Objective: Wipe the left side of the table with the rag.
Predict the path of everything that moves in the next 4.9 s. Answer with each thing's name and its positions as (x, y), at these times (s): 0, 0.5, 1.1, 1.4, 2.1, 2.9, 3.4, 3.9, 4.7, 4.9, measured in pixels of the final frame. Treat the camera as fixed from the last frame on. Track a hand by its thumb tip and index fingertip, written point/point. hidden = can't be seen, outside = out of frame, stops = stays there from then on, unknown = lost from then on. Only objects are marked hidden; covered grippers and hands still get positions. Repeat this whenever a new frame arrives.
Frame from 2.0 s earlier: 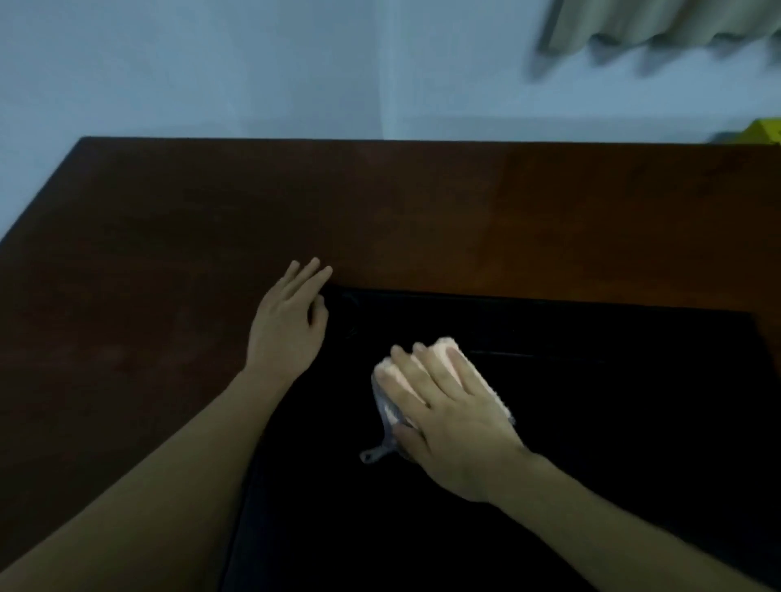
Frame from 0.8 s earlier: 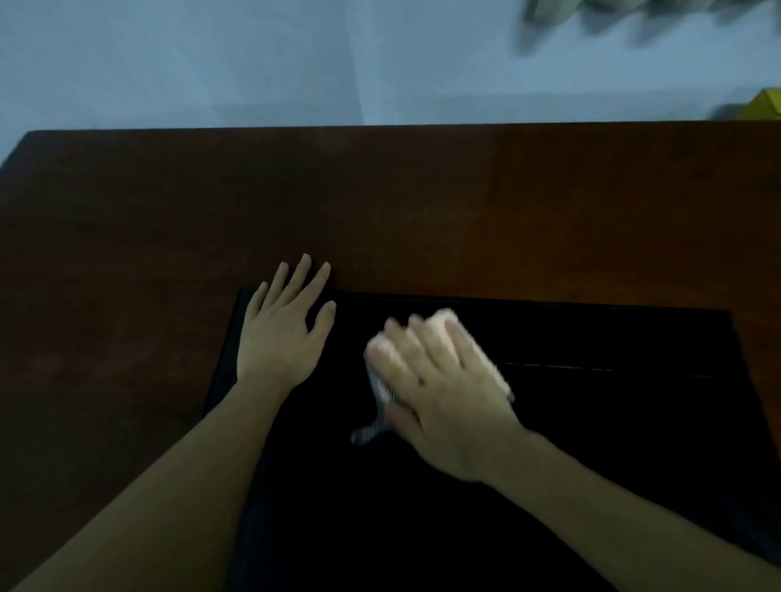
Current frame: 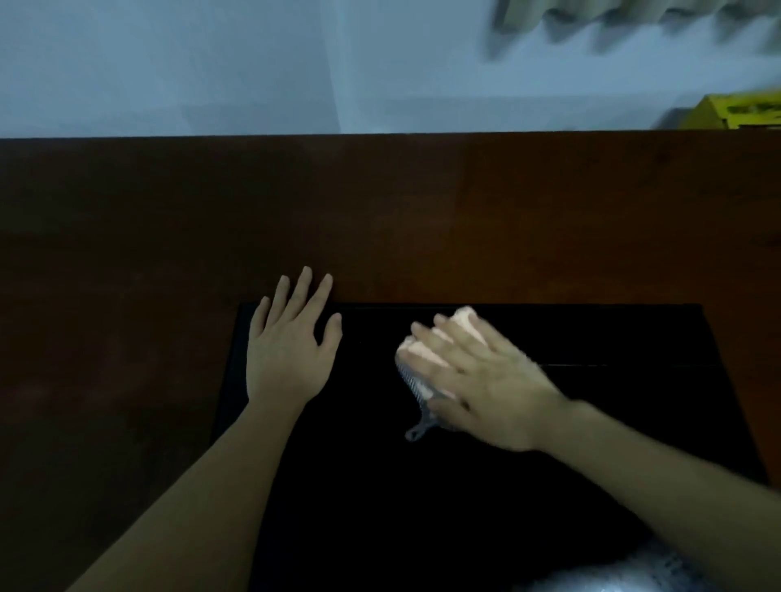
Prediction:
pale pink rag with gray trim and hanging loop: (464, 365) (478, 345) (495, 300) (571, 331) (583, 251) (591, 237) (619, 332) (635, 397) (706, 367) (710, 250)
left hand: (334, 312)/(326, 275) (335, 312)/(325, 275) (337, 315)/(335, 281) (454, 295)/(447, 260) (466, 289)/(459, 255) (464, 290)/(459, 258) (467, 289)/(460, 255) (468, 289)/(462, 257) (542, 289)/(533, 258) (594, 269)/(571, 240)
right hand: (433, 395)/(409, 346) (438, 354)/(427, 302) (455, 306)/(448, 261) (541, 346)/(511, 294) (553, 265)/(532, 229) (551, 238)/(546, 200) (586, 341)/(561, 293) (595, 418)/(568, 364) (684, 389)/(626, 336) (674, 256)/(661, 214)

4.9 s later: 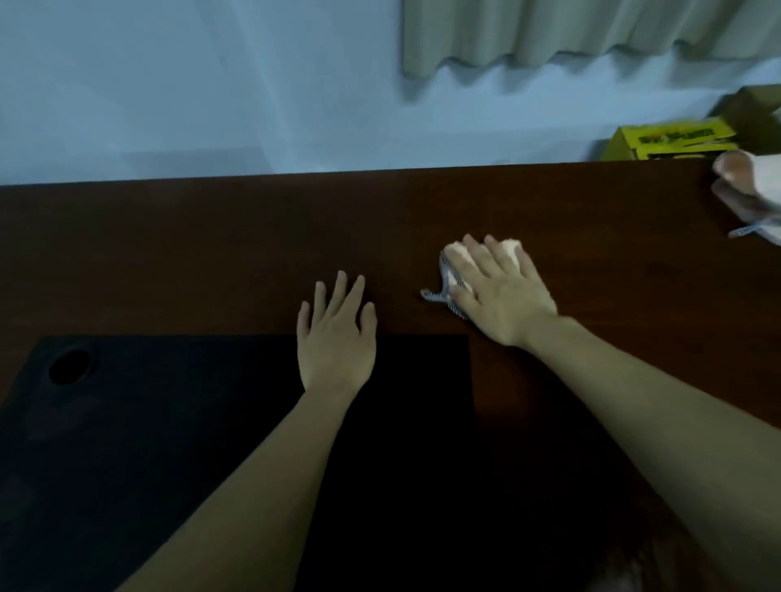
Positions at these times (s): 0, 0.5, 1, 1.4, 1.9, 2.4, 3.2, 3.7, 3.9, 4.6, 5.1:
pale pink rag with gray trim and hanging loop: (492, 281) (486, 329) (484, 298) (475, 309) (484, 392) (512, 372) (552, 366) (615, 383) (616, 280) (628, 254) (630, 288)
left hand: (366, 300)/(358, 272) (370, 303)/(357, 274) (371, 304)/(358, 273) (370, 302)/(359, 272) (370, 303)/(357, 273) (372, 303)/(360, 273) (374, 305)/(371, 275) (487, 292)/(471, 258) (494, 296)/(473, 260) stops
right hand: (454, 286)/(452, 246) (446, 341)/(433, 294) (441, 303)/(437, 260) (440, 323)/(425, 281) (446, 420)/(422, 368) (469, 389)/(449, 336) (520, 386)/(491, 337) (577, 409)/(544, 355) (577, 288)/(563, 244) (588, 258)/(579, 220) (595, 299)/(569, 261)

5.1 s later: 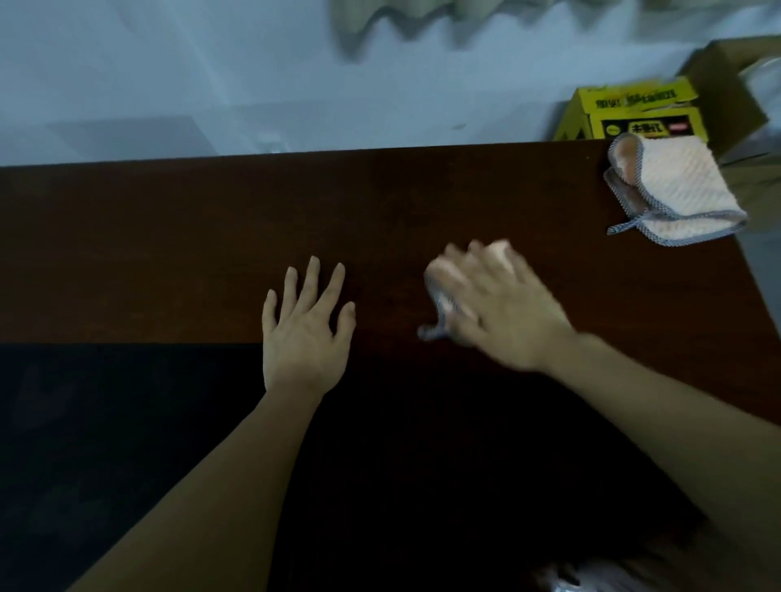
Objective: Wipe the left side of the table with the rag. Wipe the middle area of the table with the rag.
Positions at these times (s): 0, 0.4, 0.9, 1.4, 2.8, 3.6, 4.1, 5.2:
pale pink rag with gray trim and hanging loop: (487, 293) (483, 302) (476, 326) (511, 272) (566, 385) (663, 312) (660, 377) (718, 487)
left hand: (348, 300)/(337, 263) (349, 302)/(337, 262) (349, 301)/(337, 263) (349, 302)/(337, 264) (369, 309)/(373, 272) (493, 308)/(483, 267) (494, 310)/(484, 270) (499, 327)/(496, 297)
right hand: (449, 306)/(434, 262) (437, 313)/(433, 261) (430, 344)/(422, 290) (466, 269)/(469, 225) (522, 416)/(497, 354) (619, 324)/(603, 268) (622, 395)/(594, 336) (660, 496)/(641, 416)

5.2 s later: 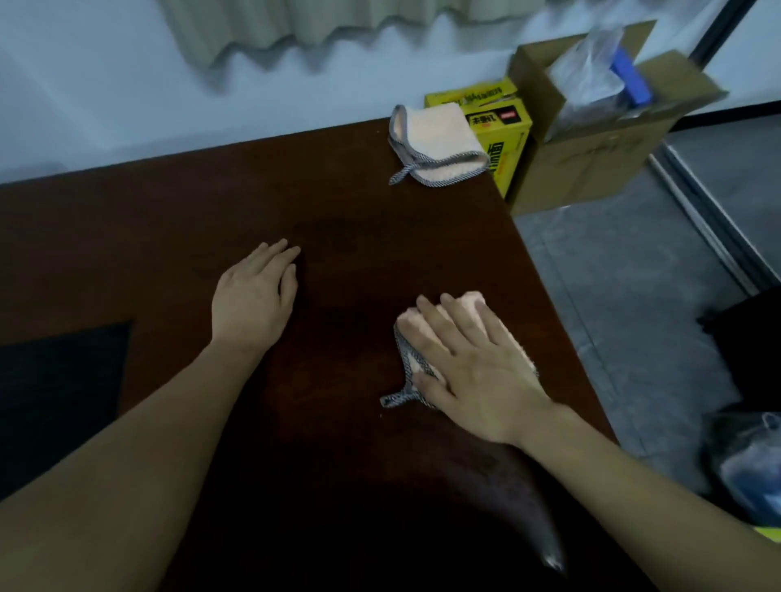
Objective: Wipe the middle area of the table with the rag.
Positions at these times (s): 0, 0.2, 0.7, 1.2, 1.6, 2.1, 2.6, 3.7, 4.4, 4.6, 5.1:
pale pink rag with gray trim and hanging loop: (461, 352) (498, 348) (475, 386) (469, 355) (479, 315) (454, 361) (378, 402) (331, 371) (316, 328) (304, 392) (259, 369)
left hand: (292, 267)/(297, 248) (334, 304)/(342, 275) (350, 315)/(354, 276) (350, 314)/(354, 277) (350, 316)/(353, 278) (278, 325)/(288, 291) (217, 336)/(226, 298) (220, 335)/(224, 296) (220, 333)/(224, 294) (217, 335)/(220, 295) (95, 359)/(106, 319)
right hand: (417, 369)/(405, 313) (457, 357)/(447, 300) (429, 406)/(413, 347) (425, 367)/(419, 312) (431, 316)/(434, 268) (414, 371)/(404, 315) (339, 437)/(319, 380) (287, 393)/(278, 337) (271, 341)/(268, 291) (260, 424)/(253, 365) (213, 396)/(210, 341)

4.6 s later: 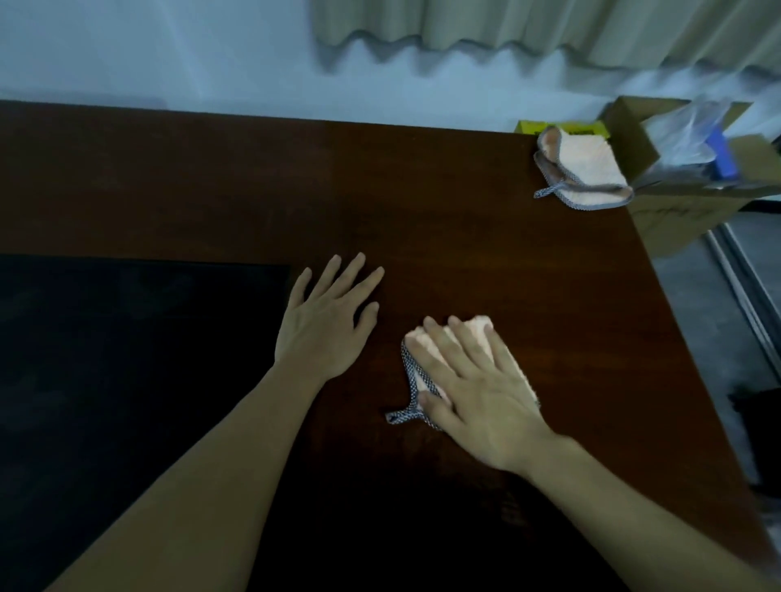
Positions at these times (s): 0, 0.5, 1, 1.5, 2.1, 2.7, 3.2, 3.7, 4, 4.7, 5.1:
pale pink rag with gray trim and hanging loop: (466, 372) (414, 340) (400, 271) (380, 265) (358, 295) (333, 344) (242, 399) (210, 325) (196, 346) (179, 306) (117, 355)
left hand: (375, 300)/(378, 263) (261, 294)/(266, 260) (260, 291)/(266, 256) (260, 292)/(267, 257) (260, 293)/(267, 258) (242, 291)/(248, 257) (91, 312)/(97, 275) (89, 314)/(96, 275) (86, 314)/(94, 274) (23, 324)/(37, 284) outside/(19, 288)
right hand: (421, 392)/(412, 336) (370, 355)/(366, 303) (352, 271)/(359, 231) (338, 272)/(339, 230) (319, 308)/(314, 265) (293, 363)/(277, 312) (190, 432)/(176, 377) (155, 339)/(160, 286) (152, 365)/(142, 313) (129, 319)/(128, 273) (54, 385)/(61, 330)

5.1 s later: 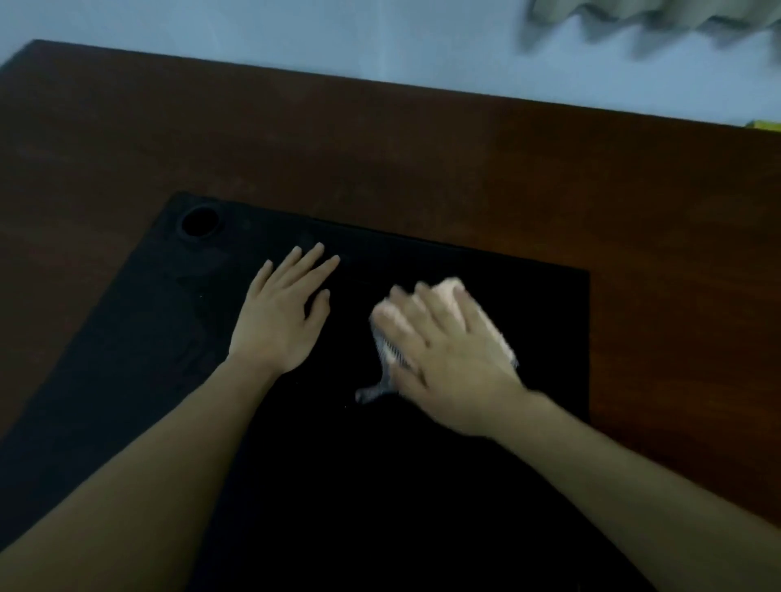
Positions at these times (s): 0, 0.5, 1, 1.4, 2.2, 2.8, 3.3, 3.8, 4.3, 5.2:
pale pink rag with gray trim and hanging loop: (441, 339) (426, 260) (401, 243) (338, 343) (350, 211) (320, 237) (265, 331) (232, 268) (219, 217) (150, 342)
left hand: (325, 288)/(333, 254) (325, 287)/(333, 251) (223, 265)/(229, 231) (215, 266)/(221, 232) (213, 262)/(221, 231) (211, 261)/(221, 231) (179, 251)/(184, 220) (106, 255)/(116, 223) (103, 255)/(113, 221) (74, 248)/(82, 214)
right hand: (395, 358)/(382, 303) (379, 266)/(381, 223) (357, 249)/(358, 209) (297, 370)/(281, 323) (308, 221)/(305, 190) (280, 254)/(284, 232) (223, 359)/(215, 314) (186, 287)/(197, 246) (171, 226)/(182, 186) (101, 386)/(107, 334)

